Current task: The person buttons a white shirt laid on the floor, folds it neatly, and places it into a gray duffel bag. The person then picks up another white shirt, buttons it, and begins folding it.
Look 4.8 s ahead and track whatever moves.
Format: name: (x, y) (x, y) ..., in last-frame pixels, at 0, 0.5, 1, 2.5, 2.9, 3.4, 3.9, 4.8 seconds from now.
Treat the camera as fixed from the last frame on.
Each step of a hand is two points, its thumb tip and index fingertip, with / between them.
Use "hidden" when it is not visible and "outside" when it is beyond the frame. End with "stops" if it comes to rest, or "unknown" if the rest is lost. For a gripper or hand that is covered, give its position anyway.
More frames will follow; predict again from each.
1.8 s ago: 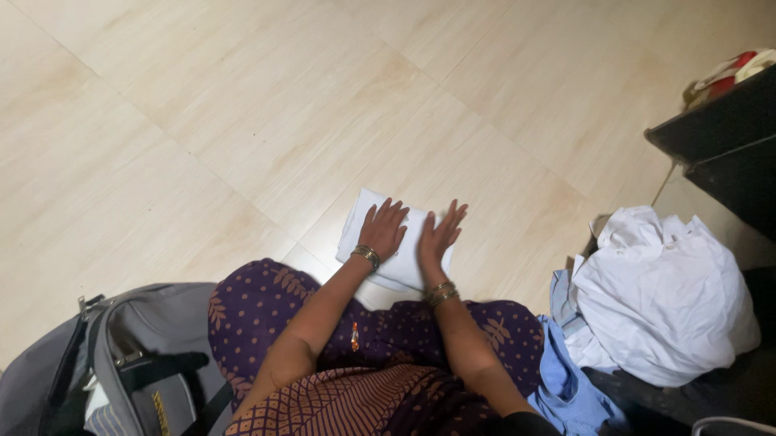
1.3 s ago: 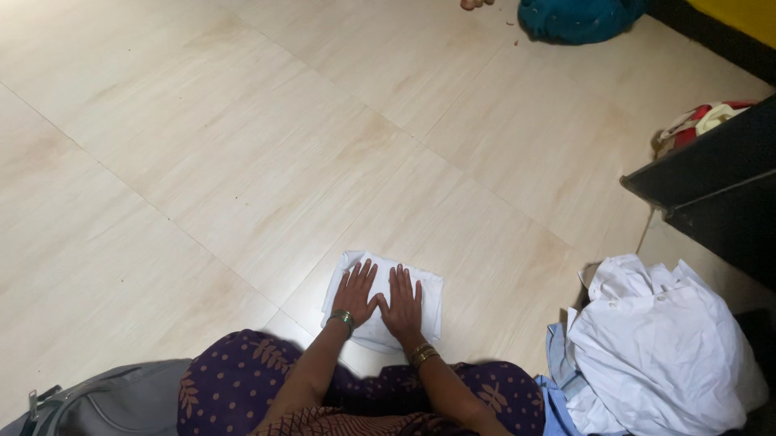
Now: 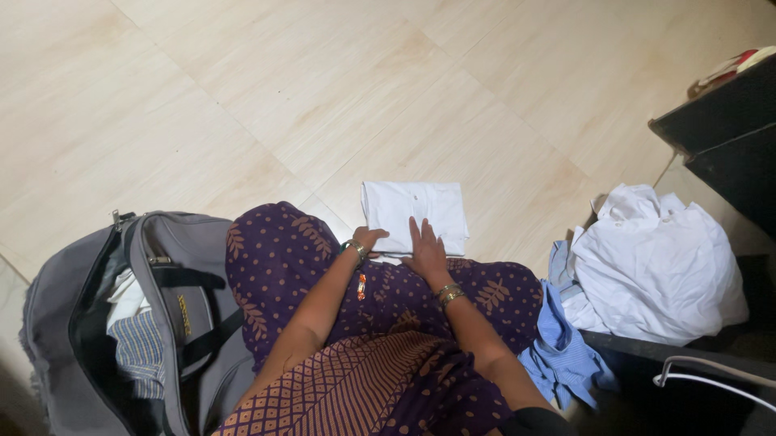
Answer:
folded white shirt: (415, 219) (399, 210) (230, 207) (112, 321) (121, 310) (133, 293) (110, 310) (110, 310)
left hand: (388, 230)/(383, 238) (381, 238)/(381, 224) (122, 263)/(113, 223) (185, 364)/(181, 329) (188, 326)/(172, 284) (194, 280)/(169, 264) (177, 286)/(139, 257) (338, 291)/(326, 257)
right hand: (402, 261)/(413, 217) (426, 225)/(425, 204) (292, 206)/(280, 189) (149, 341)/(150, 326) (198, 401)/(154, 368) (171, 377)/(160, 377) (509, 242)/(537, 226) (588, 283)/(594, 283)

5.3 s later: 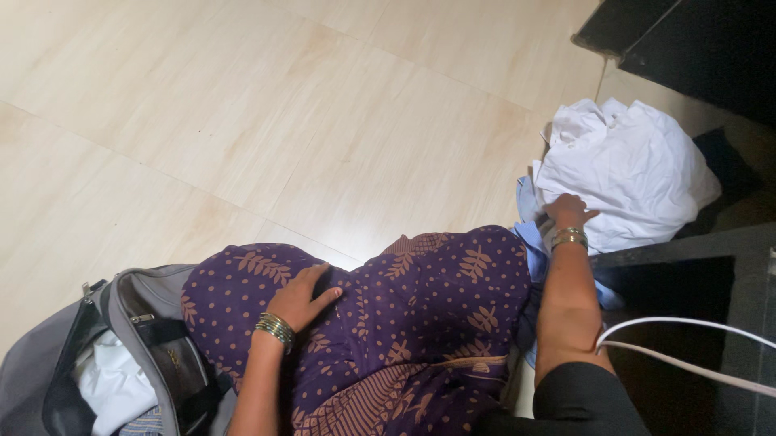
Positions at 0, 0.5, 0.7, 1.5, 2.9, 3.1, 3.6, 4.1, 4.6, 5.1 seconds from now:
white long-sleeved shirt with yellow tag: (622, 172) (568, 132) (385, 153) (299, 219) (310, 170) (322, 217) (323, 209) (318, 189) (364, 225) (370, 238)
left hand: (342, 291)/(324, 265) (378, 242)/(352, 191) (349, 204)/(322, 169) (358, 243)/(343, 232) (234, 77)/(229, 80) (297, 143)/(291, 144) (324, 146)/(320, 150) (302, 160)/(219, 96) (358, 260)/(347, 231) (372, 254)/(374, 235)
right hand: (538, 202)/(563, 194) (449, 152)/(476, 110) (324, 326)/(295, 273) (360, 293)/(360, 289) (360, 237)/(357, 233) (341, 358)/(335, 339) (379, 241)/(366, 236) (405, 171)/(398, 173) (421, 204)/(420, 189) (440, 265)/(460, 262)

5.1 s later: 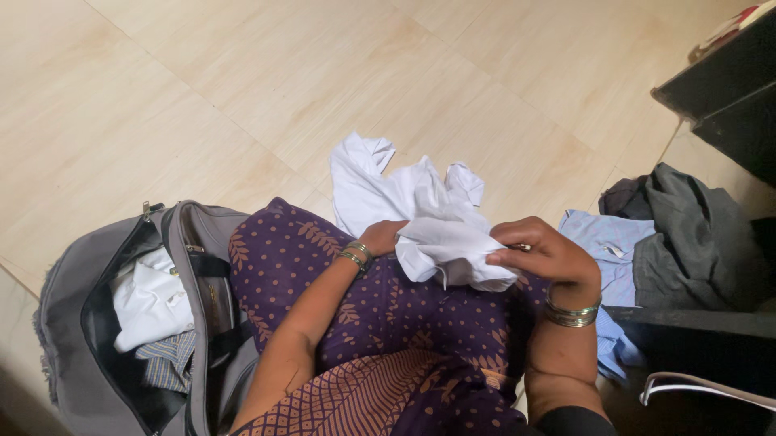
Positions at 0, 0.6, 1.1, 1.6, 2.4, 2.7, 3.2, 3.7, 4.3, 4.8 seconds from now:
white long-sleeved shirt with yellow tag: (424, 218) (455, 163) (410, 141) (401, 142) stops
candy in orange wrapper: hidden hidden hidden (289, 301) (253, 322) (254, 311) (211, 275) (208, 272) (220, 272) (223, 270)
left hand: (407, 238)/(412, 220) (329, 39)/(331, 49) (378, 224)/(379, 219) (281, 306)/(279, 301) (251, 317)/(246, 322) (256, 312)/(245, 305) (234, 275)/(205, 266) (226, 274)/(209, 265) (218, 274)/(219, 267) (220, 274)/(222, 265)
right hand: (495, 257)/(513, 259) (634, 123)/(629, 128) (404, 229)/(399, 227) (294, 298)/(290, 295) (258, 325)/(255, 318) (252, 306)/(248, 306) (236, 265)/(228, 265) (227, 265)/(226, 262) (228, 281)/(215, 263) (234, 275)/(222, 261)

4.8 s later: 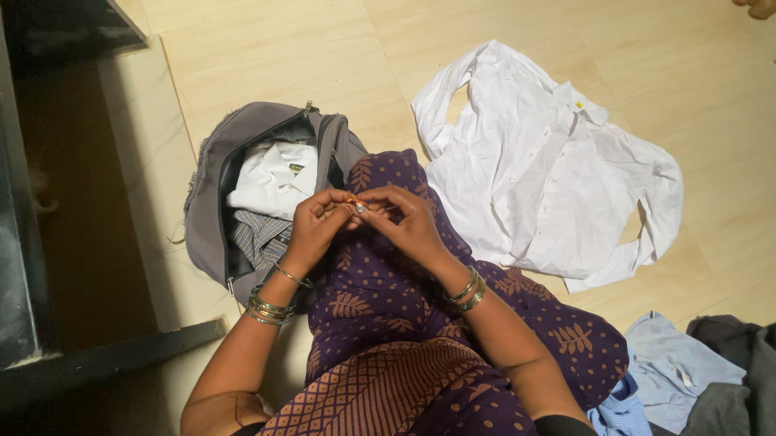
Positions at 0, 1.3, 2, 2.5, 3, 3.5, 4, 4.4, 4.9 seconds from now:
white long-sleeved shirt with yellow tag: (548, 172) (548, 172) (548, 172) (548, 172) (548, 172) (548, 172) (548, 172) (546, 162) (580, 146)
candy in orange wrapper: (356, 205) (369, 214) (379, 209) (382, 221) (340, 258) (330, 267) (321, 275) stops
left hand: (350, 206)/(353, 199) (357, 204)/(362, 205) (373, 213)/(369, 200) (374, 216)/(372, 214) (336, 253)/(336, 245) (391, 273)/(392, 245) (443, 186)/(414, 166) (453, 172)/(444, 169) (448, 113)/(431, 90)
right hand: (367, 214)/(364, 197) (380, 211)/(378, 198) (385, 217)/(384, 203) (378, 228)/(385, 209) (398, 216)/(393, 207) (474, 260)/(449, 245) (584, 256)/(602, 264) (576, 249)/(593, 259) (744, 237)/(757, 215)

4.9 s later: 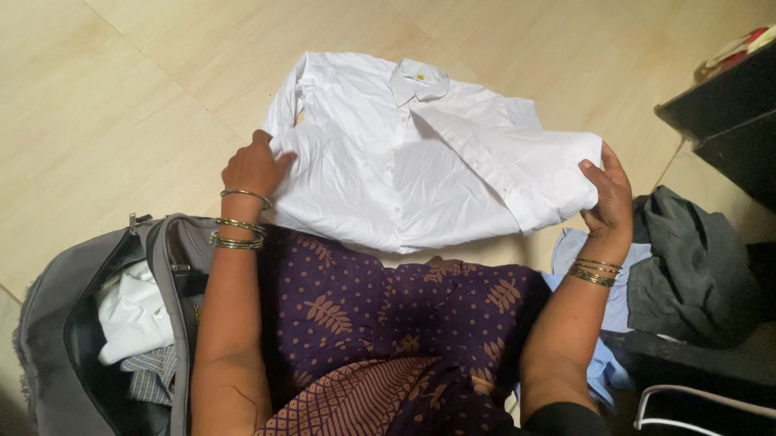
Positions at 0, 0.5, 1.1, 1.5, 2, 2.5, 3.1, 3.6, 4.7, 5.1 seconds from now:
white long-sleeved shirt with yellow tag: (415, 157) (409, 163) (409, 163) (407, 167) (410, 172) (401, 173) (403, 161) stops
left hand: (294, 155)/(267, 139) (383, 248)/(379, 228) (377, 250)/(375, 243) (375, 240)/(375, 238) (383, 224)/(385, 219) (405, 217)/(408, 214) (397, 247)/(400, 242) (397, 245)/(399, 238) (395, 243)/(396, 238) (397, 249)/(394, 243)
right hand: (584, 165)/(586, 140) (443, 237)/(455, 219) (478, 235)/(492, 226) (484, 233)/(489, 232) (507, 204)/(511, 190) (460, 216)/(450, 202) (405, 247)/(415, 230) (405, 248)/(410, 232) (401, 246)/(404, 240) (404, 247)/(403, 246)

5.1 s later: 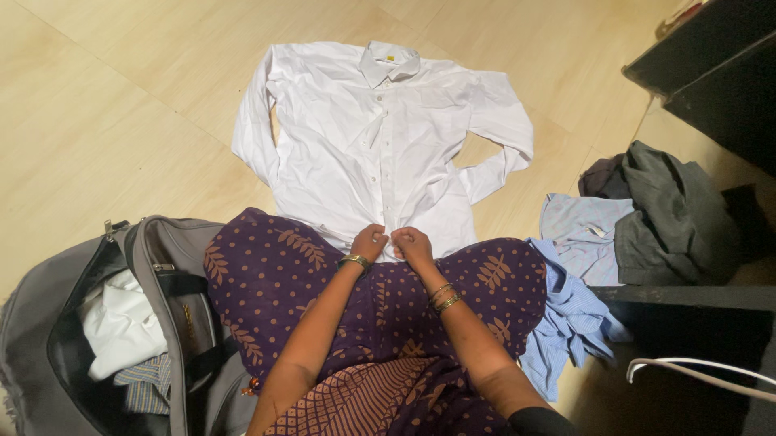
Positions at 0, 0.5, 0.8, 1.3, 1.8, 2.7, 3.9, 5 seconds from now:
white long-sleeved shirt with yellow tag: (381, 145) (379, 141) (380, 149) (381, 147) (384, 147) (383, 146) (383, 156) (382, 162)
left hand: (387, 238)/(384, 232) (383, 251)/(383, 252) (379, 239)/(375, 236) (384, 232)/(381, 235) (391, 236)/(391, 231) (386, 235)/(387, 226) (395, 265)/(390, 264) (385, 239)/(384, 238)
right hand: (394, 235)/(392, 234) (403, 214)/(400, 208) (388, 233)/(396, 219) (399, 232)/(407, 230) (397, 236)/(400, 236) (395, 235)/(393, 235) (388, 237)/(404, 225) (396, 235)/(404, 235)

